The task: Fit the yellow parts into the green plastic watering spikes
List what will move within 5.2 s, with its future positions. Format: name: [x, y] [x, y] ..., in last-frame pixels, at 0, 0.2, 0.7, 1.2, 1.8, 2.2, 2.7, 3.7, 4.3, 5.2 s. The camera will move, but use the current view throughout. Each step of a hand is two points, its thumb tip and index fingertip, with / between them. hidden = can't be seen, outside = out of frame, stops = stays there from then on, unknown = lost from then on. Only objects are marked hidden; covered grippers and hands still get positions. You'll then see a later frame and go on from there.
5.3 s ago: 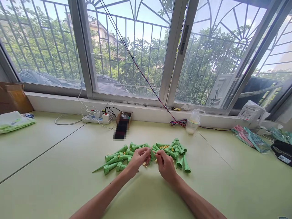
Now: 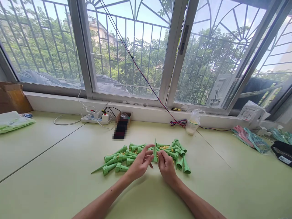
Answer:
green plastic watering spike: [155, 153] [155, 152] [156, 152] [156, 153] [156, 153] [156, 153] [156, 154] [157, 156] [158, 157] [157, 159]
left hand: [154, 155]/[156, 146] [154, 155]/[155, 146] [155, 157]/[158, 149] [154, 157]/[158, 149] [154, 156]/[158, 149] [155, 156]/[158, 149] [154, 154]/[158, 152] [156, 156]/[159, 153] [158, 161]/[160, 155] [157, 163]/[160, 157]

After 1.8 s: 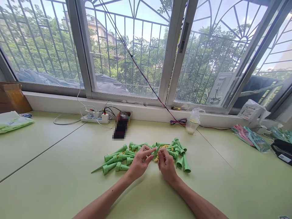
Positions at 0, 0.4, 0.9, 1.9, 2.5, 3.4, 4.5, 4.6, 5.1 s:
green plastic watering spike: [156, 152] [156, 152] [156, 153] [157, 155] [158, 156] [157, 158] [152, 158] [152, 158] [152, 160]
small yellow plastic valve: hidden hidden hidden [160, 155] [161, 156] [160, 156] [154, 156] stops
left hand: [154, 155]/[158, 148] [155, 155]/[158, 148] [154, 153]/[158, 151] [156, 155]/[159, 152] [158, 160]/[160, 154] [157, 162]/[160, 156] [154, 155]/[155, 147] stops

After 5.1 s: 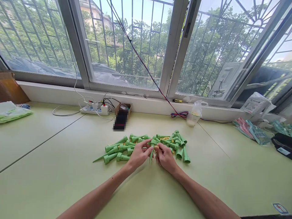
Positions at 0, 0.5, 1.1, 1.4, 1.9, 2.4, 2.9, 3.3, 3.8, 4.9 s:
green plastic watering spike: [152, 151] [152, 151] [151, 152] [152, 151] [152, 151] [152, 153] [153, 154] [152, 152] [150, 153] [150, 163]
small yellow plastic valve: [156, 147] [156, 147] [155, 147] [155, 146] [155, 145] [156, 147] [156, 147] [156, 146] hidden [154, 158]
left hand: [154, 147]/[154, 139] [155, 148]/[154, 140] [154, 147]/[153, 139] [155, 146]/[155, 138] [155, 146]/[157, 138] [156, 147]/[158, 140] [157, 148]/[158, 140] [155, 146]/[157, 138] [154, 145]/[155, 137] [154, 148]/[154, 149]
right hand: [155, 146]/[157, 153] [155, 146]/[157, 153] [154, 146]/[156, 153] [155, 145]/[156, 153] [157, 145]/[155, 143] [156, 147]/[155, 148] [156, 147]/[156, 149] [160, 145]/[155, 145] [164, 141]/[159, 142] [159, 145]/[160, 145]

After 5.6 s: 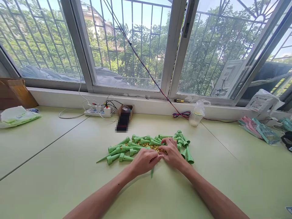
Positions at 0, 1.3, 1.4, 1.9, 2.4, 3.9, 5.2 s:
green plastic watering spike: [152, 169] [153, 165] [153, 165] [153, 166] [153, 165] [151, 154] [152, 155]
left hand: [161, 156]/[154, 164] [156, 149]/[160, 147] [155, 150]/[159, 147] [156, 154]/[159, 150] [156, 151]/[159, 148] [152, 143]/[154, 142] [154, 145]/[156, 143]
right hand: [160, 152]/[158, 153] [161, 145]/[158, 146] [163, 143]/[161, 144] [164, 142]/[162, 143] [163, 143]/[161, 143] [160, 145]/[158, 147] [157, 148]/[156, 147]

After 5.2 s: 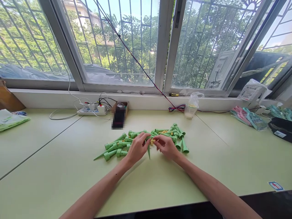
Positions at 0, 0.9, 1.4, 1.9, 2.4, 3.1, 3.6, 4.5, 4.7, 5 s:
left hand: [150, 139]/[152, 137] [154, 146]/[158, 138] [153, 143]/[155, 138] [153, 144]/[156, 139] [153, 144]/[156, 141] stops
right hand: [154, 142]/[152, 141] [155, 141]/[152, 143] [154, 141]/[154, 141] [155, 139]/[159, 148] [154, 141]/[155, 145] [154, 141]/[155, 144] [155, 140]/[159, 148] [155, 140]/[159, 149] [153, 142]/[155, 146] [154, 142]/[156, 147]

